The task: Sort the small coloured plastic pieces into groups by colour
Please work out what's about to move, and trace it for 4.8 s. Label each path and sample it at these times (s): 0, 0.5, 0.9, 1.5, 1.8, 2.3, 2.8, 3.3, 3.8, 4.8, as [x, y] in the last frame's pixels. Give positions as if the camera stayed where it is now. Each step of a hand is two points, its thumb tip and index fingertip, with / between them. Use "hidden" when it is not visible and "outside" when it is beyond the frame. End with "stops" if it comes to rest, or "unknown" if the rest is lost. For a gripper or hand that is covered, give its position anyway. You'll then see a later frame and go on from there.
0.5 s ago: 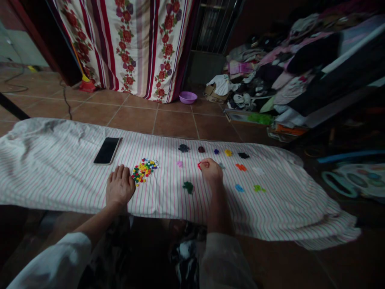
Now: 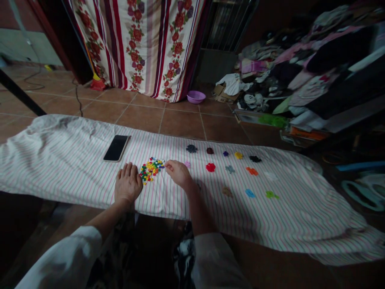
small dark brown plastic piece: hidden hidden hidden hidden hidden [159, 161] [168, 163] [207, 152] [214, 150] hidden
right hand: [168, 169]/[164, 168] [158, 171]/[153, 170] [152, 172]/[149, 173] [152, 172]/[150, 172] [153, 171]/[150, 171] [161, 163]/[158, 162] [169, 164]/[168, 163] [206, 154]/[204, 153] [217, 151]/[212, 149] [213, 150]/[209, 148]

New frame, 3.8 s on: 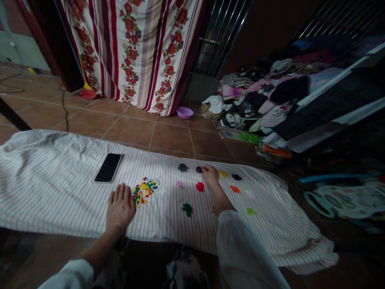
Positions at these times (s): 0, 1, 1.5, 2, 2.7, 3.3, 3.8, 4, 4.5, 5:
right hand: [205, 170]/[200, 168] [201, 169]/[198, 167] [165, 180]/[158, 177] [154, 191]/[145, 187] [158, 185]/[149, 176] [153, 186]/[144, 180] [154, 186]/[148, 184] [153, 186]/[149, 185] [154, 186]/[150, 185] [156, 188]/[152, 187]

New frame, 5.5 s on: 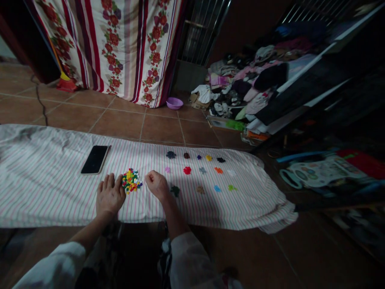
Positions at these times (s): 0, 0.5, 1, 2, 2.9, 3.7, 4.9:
small dark green plastic piece: [146, 177] [175, 178] [176, 185] hidden hidden hidden hidden
small dark green plastic piece: hidden hidden hidden hidden [136, 185] [153, 179] [178, 185]
right hand: [149, 177]/[147, 179] [178, 180]/[173, 178] [180, 186]/[174, 184] [175, 177]/[169, 176] [139, 188]/[136, 188] [158, 182]/[152, 181] [181, 190]/[175, 187]

